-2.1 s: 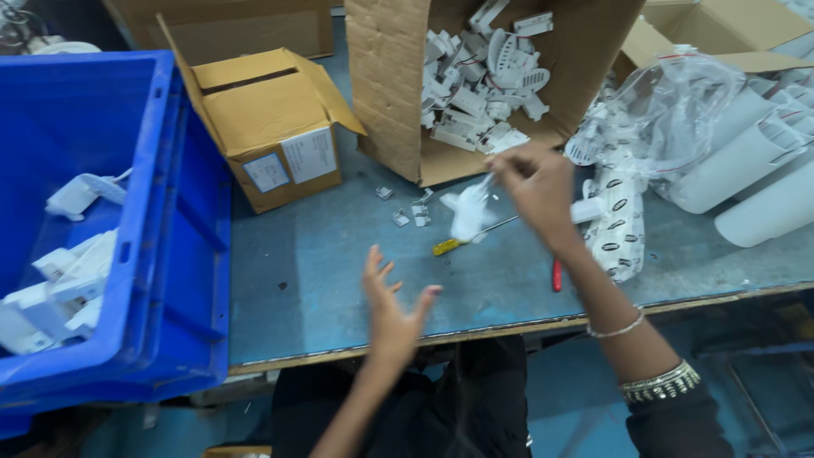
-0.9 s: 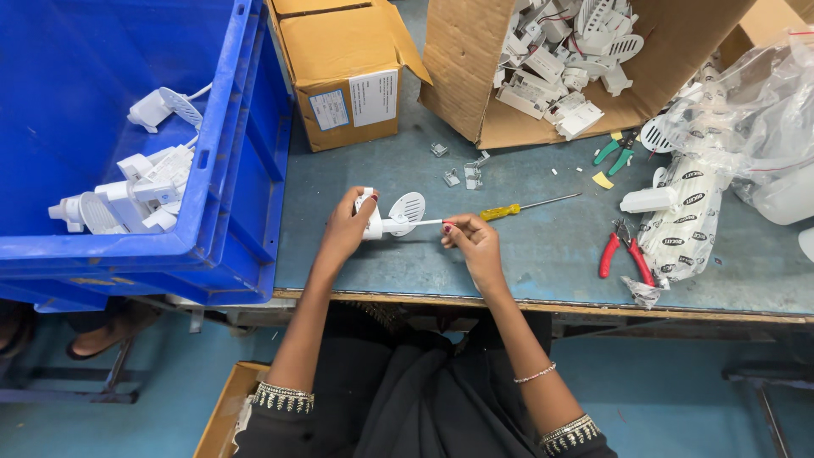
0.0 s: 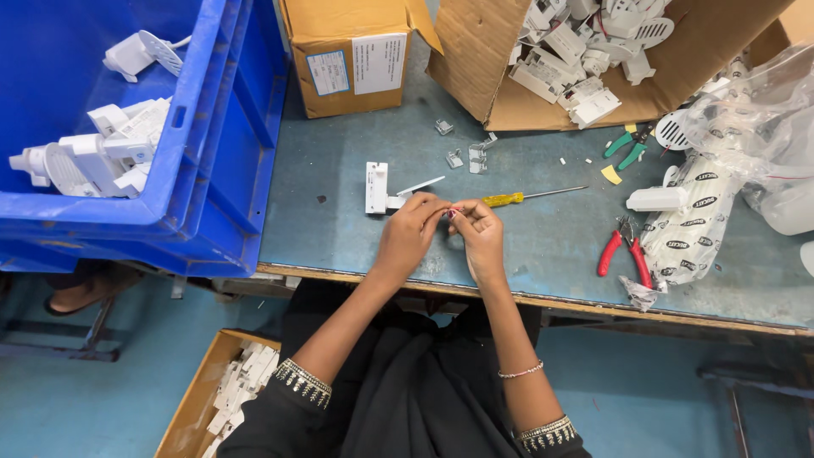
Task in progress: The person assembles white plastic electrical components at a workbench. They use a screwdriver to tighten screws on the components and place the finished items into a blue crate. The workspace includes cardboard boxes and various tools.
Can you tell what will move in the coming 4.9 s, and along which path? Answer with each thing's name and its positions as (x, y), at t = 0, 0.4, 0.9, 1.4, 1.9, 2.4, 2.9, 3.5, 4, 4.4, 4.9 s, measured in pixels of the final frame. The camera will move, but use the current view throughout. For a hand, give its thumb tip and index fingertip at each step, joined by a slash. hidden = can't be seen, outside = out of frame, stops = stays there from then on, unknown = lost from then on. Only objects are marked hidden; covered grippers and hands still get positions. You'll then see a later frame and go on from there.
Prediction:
white track adapter with slotted disc and cable: (392, 193) (393, 191) (389, 184) (390, 190) (394, 194) (394, 194) (392, 193) (391, 190) (391, 192) (401, 200) (406, 203)
white rectangular driver module: (594, 107) (594, 107) (594, 107) (594, 107) (594, 107) (601, 101) (573, 153) (471, 254) (490, 257) (478, 254) (482, 255)
left hand: (442, 211)/(445, 202) (444, 217)/(437, 210) (436, 212)/(433, 210) (439, 219)/(435, 214) (438, 219)/(439, 210) (441, 218)/(438, 212) (441, 213)/(439, 209) (440, 216)/(439, 214) (439, 218)/(437, 216) (444, 230)/(447, 228) (448, 239)/(453, 236)
right hand: (454, 213)/(454, 207) (449, 214)/(447, 209) (446, 217)/(443, 219) (450, 212)/(447, 211) (450, 218)/(447, 211) (574, 115)/(596, 95) (605, 148)/(603, 149) (477, 260)/(472, 235) (501, 241)/(499, 227) (480, 273)/(476, 239) (520, 192)/(523, 179)

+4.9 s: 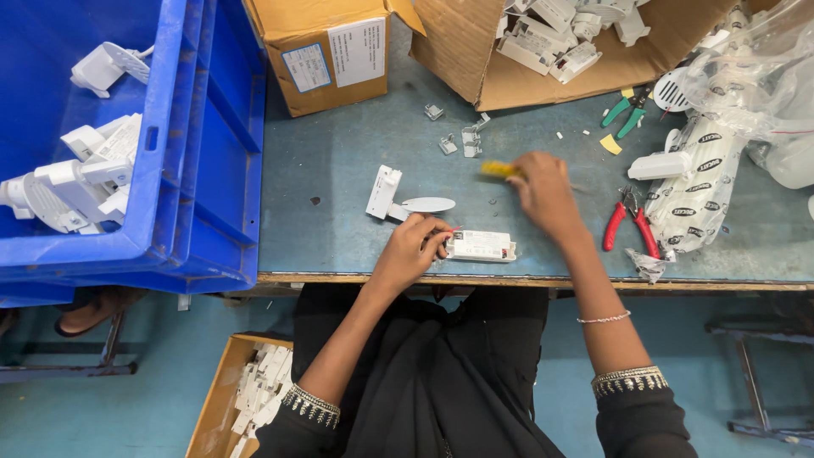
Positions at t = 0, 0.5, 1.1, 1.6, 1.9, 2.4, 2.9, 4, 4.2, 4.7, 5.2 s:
white rectangular driver module: (481, 246) (478, 242) (469, 236) (465, 233) (465, 232) (470, 236) (465, 237) (464, 239) (463, 236) (461, 235) (454, 235)
yellow-handled screwdriver: (524, 174) (626, 225) (532, 219) (521, 218) (513, 213) (528, 217) (515, 227) (520, 219) (539, 220) (537, 216) (515, 205)
right hand: (515, 176)/(517, 163) (736, 227)/(641, 246) (586, 194)/(552, 237) (568, 189)/(549, 234) (552, 186)/(541, 228) (580, 192)/(551, 237) (560, 207)/(543, 244) (572, 194)/(551, 236) (597, 193)/(565, 235) (596, 189)/(567, 233) (567, 168)/(542, 220)

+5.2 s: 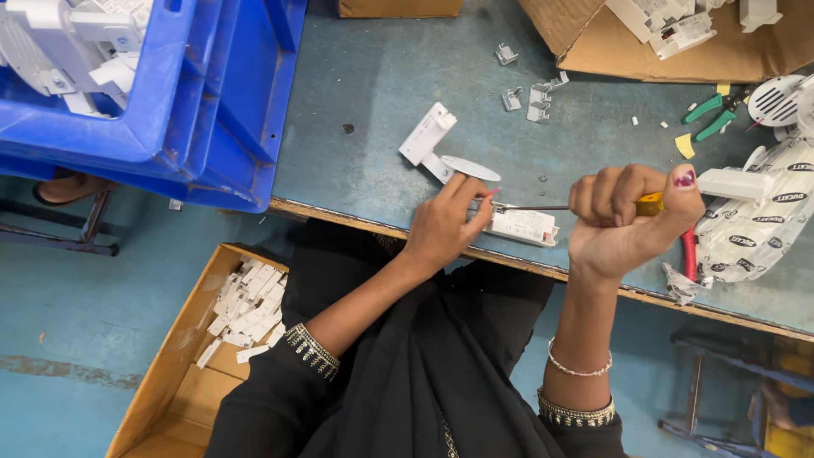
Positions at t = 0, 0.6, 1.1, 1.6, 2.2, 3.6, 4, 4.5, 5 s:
yellow-handled screwdriver: (604, 206) (612, 213) (614, 217) (606, 212) (604, 204) (607, 193) (609, 195) (615, 198) (686, 209)
right hand: (697, 182)/(625, 230) (718, 197)/(635, 237) (716, 199)/(637, 242) (704, 191)/(633, 236) (705, 181)/(630, 227) (697, 169)/(628, 214) (702, 170)/(632, 215) (711, 176)/(636, 218) (804, 217)/(716, 229)

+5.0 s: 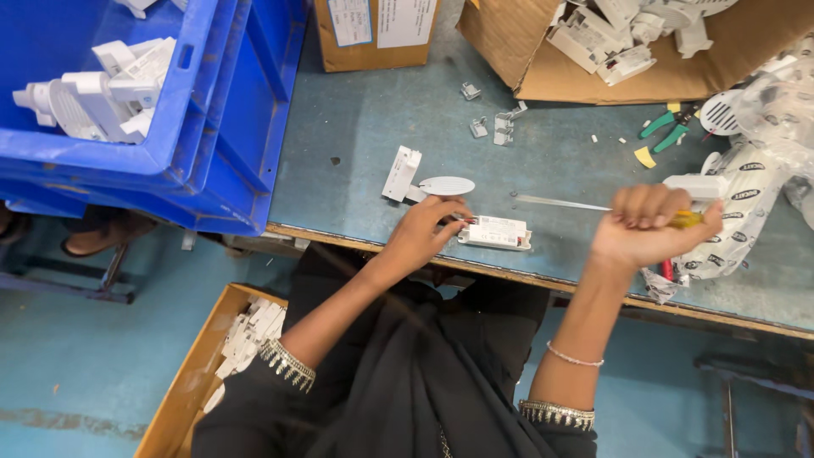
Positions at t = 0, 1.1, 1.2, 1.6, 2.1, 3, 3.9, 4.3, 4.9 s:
white track adapter with slotted disc and cable: (417, 183) (421, 189) (420, 188) (419, 188) (419, 188) (420, 187) (420, 187) (425, 190) (432, 190)
yellow-handled screwdriver: (636, 212) (570, 192) stops
small gray terminal cover: (502, 137) (502, 137) (502, 137) (518, 165) (509, 206) (475, 221) (471, 227) hidden hidden
left hand: (462, 224)/(466, 214) (456, 227)/(458, 220) (457, 226)/(458, 219) (455, 226)/(456, 218) (455, 226)/(456, 218) (454, 225)/(456, 217) (454, 225)/(456, 216) (463, 240)/(463, 219) (460, 243)/(464, 226)
right hand: (730, 208)/(661, 226) (514, 164)/(521, 140) (502, 157)/(507, 128) (516, 175)/(521, 154) (497, 218)/(500, 201) (459, 231)/(471, 209) (473, 229)/(471, 214) (465, 249)/(465, 225) (474, 253)/(482, 230)

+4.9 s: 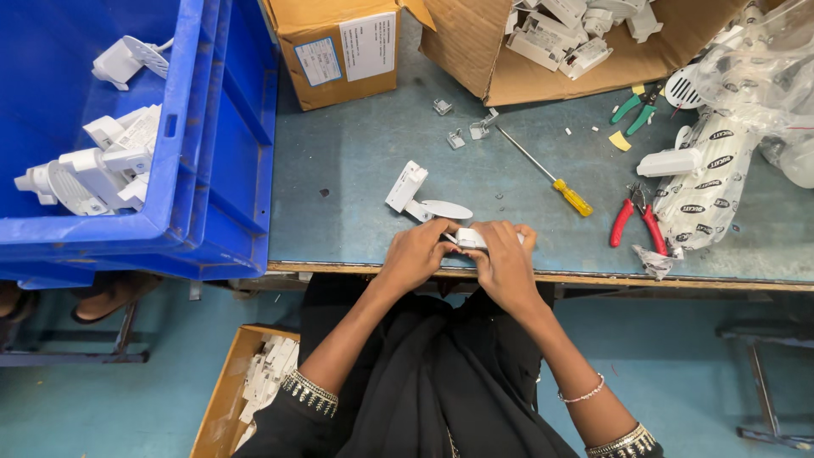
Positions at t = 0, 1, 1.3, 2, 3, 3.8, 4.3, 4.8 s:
white track adapter with slotted disc and cable: (420, 198) (419, 196) (421, 196) (421, 199) (420, 201) (247, 188) (90, 176) (90, 176)
white rectangular driver module: (487, 238) (485, 237) (486, 236) (486, 237) (495, 239) (305, 177) (143, 125) (143, 125)
right hand: (469, 251)/(472, 228) (466, 250)/(470, 227) (469, 250)/(472, 226) (468, 246)/(473, 227) (556, 205)/(545, 204) (535, 210)/(523, 216) (534, 213)/(524, 215) (534, 207)/(526, 209)

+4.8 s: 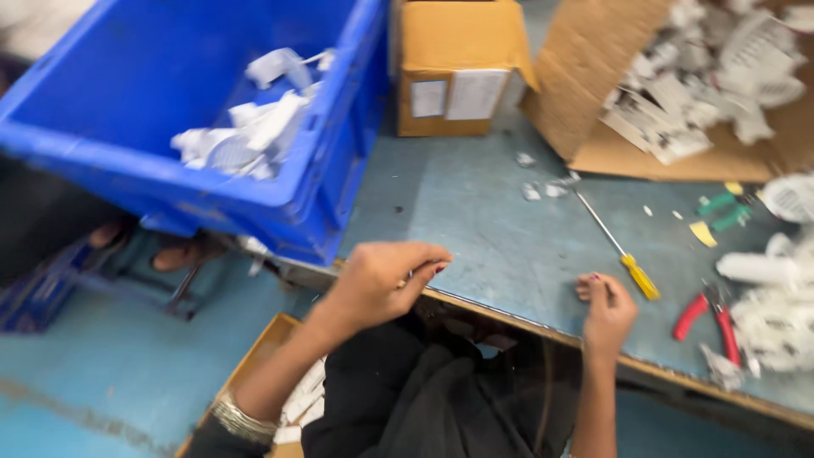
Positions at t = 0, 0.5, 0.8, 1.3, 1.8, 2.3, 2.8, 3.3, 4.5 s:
white track adapter with slotted disc and cable: (789, 196) (789, 196) (789, 196) (789, 196) (807, 177) (779, 176) (473, 239) (455, 225) (477, 251)
left hand: (436, 264)/(440, 254) (450, 251)/(451, 245) (454, 248)/(455, 242) (452, 243)/(454, 239) (452, 243)/(453, 237) (450, 246)/(449, 240) (469, 251)/(476, 225) (438, 202)/(446, 208) (464, 223)/(462, 195)
right hand: (595, 277)/(586, 276) (579, 273)/(571, 275) (679, 221)/(677, 222) (750, 194)/(759, 200) outside outside (558, 218)/(550, 235) (517, 249)/(511, 248) (539, 264)/(535, 251)

